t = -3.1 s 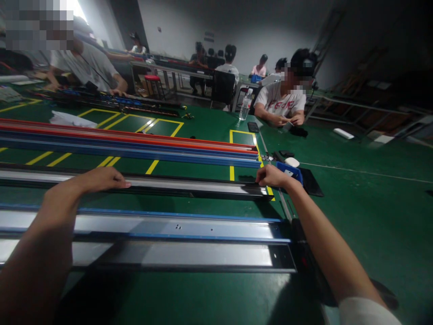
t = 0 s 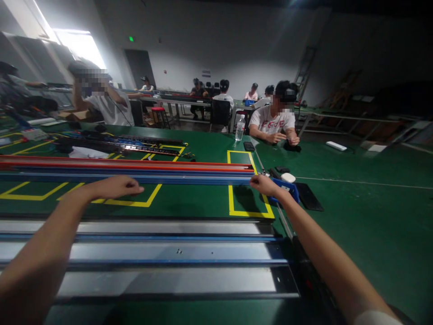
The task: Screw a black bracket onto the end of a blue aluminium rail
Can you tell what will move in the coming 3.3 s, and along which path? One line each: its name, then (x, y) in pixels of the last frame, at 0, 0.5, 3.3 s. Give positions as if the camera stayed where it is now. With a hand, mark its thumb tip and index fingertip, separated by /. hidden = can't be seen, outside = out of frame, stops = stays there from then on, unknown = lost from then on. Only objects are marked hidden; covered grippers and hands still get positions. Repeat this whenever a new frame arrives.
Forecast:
blue aluminium rail: (129, 177) (133, 179) (114, 207)
left hand: (145, 189)/(134, 197) (157, 184)/(156, 178) (143, 202)/(142, 203)
right hand: (248, 191)/(248, 186) (244, 187)/(244, 181) (244, 205)/(244, 197)

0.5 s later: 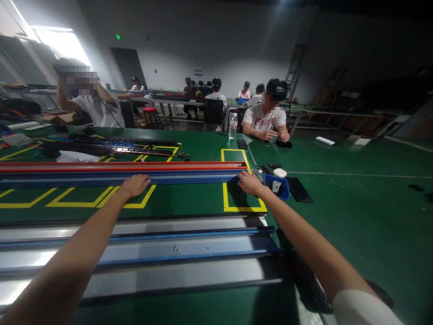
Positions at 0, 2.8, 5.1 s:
blue aluminium rail: (125, 180) (107, 209) (116, 213)
black and silver aluminium rail: (142, 278) (142, 278) (117, 290)
left hand: (151, 185)/(150, 179) (137, 203)/(136, 205) unknown
right hand: (237, 184)/(238, 178) (238, 201)/(238, 194) (280, 271)/(279, 260)

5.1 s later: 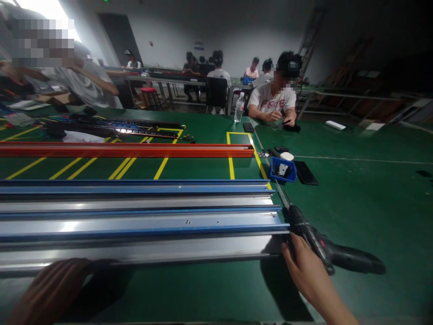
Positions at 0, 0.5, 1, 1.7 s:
black and silver aluminium rail: (142, 251) (142, 254) (135, 203) (143, 169)
right hand: (285, 241)/(283, 233) (293, 247)/(292, 235) (286, 198)/(284, 191) (268, 168)/(267, 168)

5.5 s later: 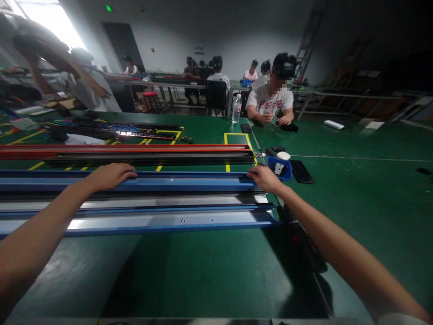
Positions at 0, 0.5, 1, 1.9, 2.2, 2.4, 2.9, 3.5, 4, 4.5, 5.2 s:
black and silver aluminium rail: (132, 201) (132, 201) (132, 201) (132, 201) (132, 201) (132, 201) (132, 201) (108, 202) (109, 196) (110, 189) (109, 184)
blue aluminium rail: (132, 183) (129, 196) (116, 218) (118, 251) (118, 253) (120, 252) (133, 251) stops
right hand: (248, 174)/(248, 178) (253, 182)/(251, 184) (257, 198)/(253, 199) (259, 228)/(254, 228) (255, 232)/(251, 232) (256, 233)/(252, 231) (256, 210)/(254, 206) (244, 194)/(246, 196) (241, 195)/(242, 194) (240, 190)/(241, 190) (238, 183)/(239, 183)

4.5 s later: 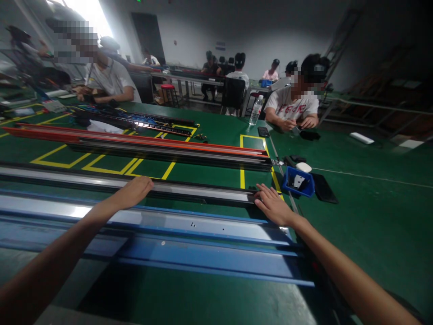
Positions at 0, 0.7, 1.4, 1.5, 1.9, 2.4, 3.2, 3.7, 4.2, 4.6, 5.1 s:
black and silver aluminium rail: (125, 183) (124, 177) (124, 169) (124, 168) (123, 165) (125, 162) (152, 164) (164, 166) stops
blue rail with silver channel: (143, 219) (143, 219) (143, 219) (143, 219) (143, 219) (143, 219) (143, 219) (160, 221) (161, 207) (158, 197) (163, 193)
left hand: (153, 184)/(152, 188) (156, 177)/(155, 181) (159, 170)/(159, 174) (160, 169)/(160, 173) (161, 166)/(160, 170) (164, 168)/(162, 163) (211, 194)/(207, 189) (219, 222)/(214, 218) (215, 206)/(209, 203) (216, 197)/(210, 195) (216, 190)/(217, 182)
right hand: (255, 201)/(255, 199) (253, 192)/(253, 192) (250, 183)/(252, 185) (250, 182)/(252, 184) (249, 179)/(252, 181) (248, 174)/(250, 177) (247, 171)/(248, 170) (273, 179)/(272, 174) (271, 183)/(270, 180) (261, 190)/(264, 198) (259, 187)/(260, 193)

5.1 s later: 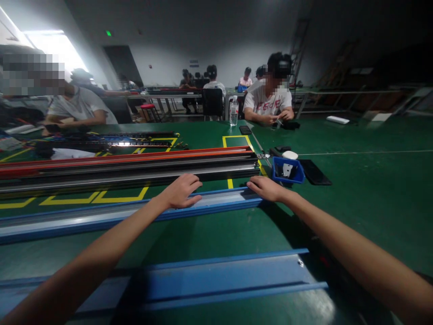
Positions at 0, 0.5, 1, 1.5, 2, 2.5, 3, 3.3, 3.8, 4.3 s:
blue aluminium rail: (156, 284) (156, 284) (156, 284) (156, 284) (156, 284) (156, 284) (165, 281) (148, 267) (144, 266) (144, 266)
blue rail with silver channel: (135, 212) (128, 208) (133, 201) (137, 199) (137, 198) (137, 198) (137, 198) (137, 198) (134, 197) (132, 194)
left hand: (200, 196)/(201, 188) (199, 192)/(201, 180) (197, 190)/(200, 177) (196, 189)/(200, 178) (201, 173)/(200, 168) (259, 309)/(247, 254) (241, 306)/(236, 266) (214, 287)/(218, 250) (186, 197)/(183, 196) (189, 192)/(184, 192)
right hand: (246, 183)/(250, 190) (244, 181)/(249, 186) (242, 180)/(245, 179) (243, 176)/(243, 169) (259, 160)/(261, 157) (275, 175)/(277, 170) (273, 174)/(275, 169) unknown

